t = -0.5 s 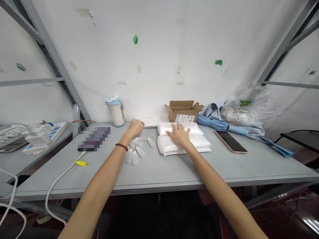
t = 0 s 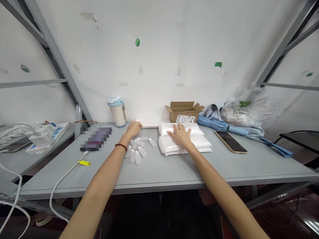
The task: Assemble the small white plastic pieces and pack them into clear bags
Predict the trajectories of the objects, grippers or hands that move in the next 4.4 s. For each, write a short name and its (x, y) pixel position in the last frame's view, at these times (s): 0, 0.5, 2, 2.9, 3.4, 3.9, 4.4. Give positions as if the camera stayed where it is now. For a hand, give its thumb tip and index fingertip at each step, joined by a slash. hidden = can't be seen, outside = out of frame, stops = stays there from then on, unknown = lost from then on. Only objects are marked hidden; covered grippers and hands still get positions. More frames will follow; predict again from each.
clear plastic bag: (171, 129) (171, 129) (171, 130) (166, 134) (168, 127) (166, 129) (169, 129)
small flat white card: hidden (137, 122) (147, 124) (154, 137) hidden hidden hidden
small white oval plastic piece: (152, 142) (152, 142) (152, 142) (153, 142) (154, 142) (154, 129) hidden
left hand: (138, 127)/(142, 127) (140, 129)/(143, 129) (146, 123)/(146, 123) (157, 132)/(157, 133) (152, 142)/(156, 141) (153, 129)/(154, 127) (161, 133)/(164, 131)
right hand: (169, 130)/(173, 126) (169, 130)/(173, 126) (175, 129)/(166, 123) (162, 142)/(160, 124) (167, 133)/(168, 120) (166, 134)/(167, 121) (166, 134)/(165, 124)

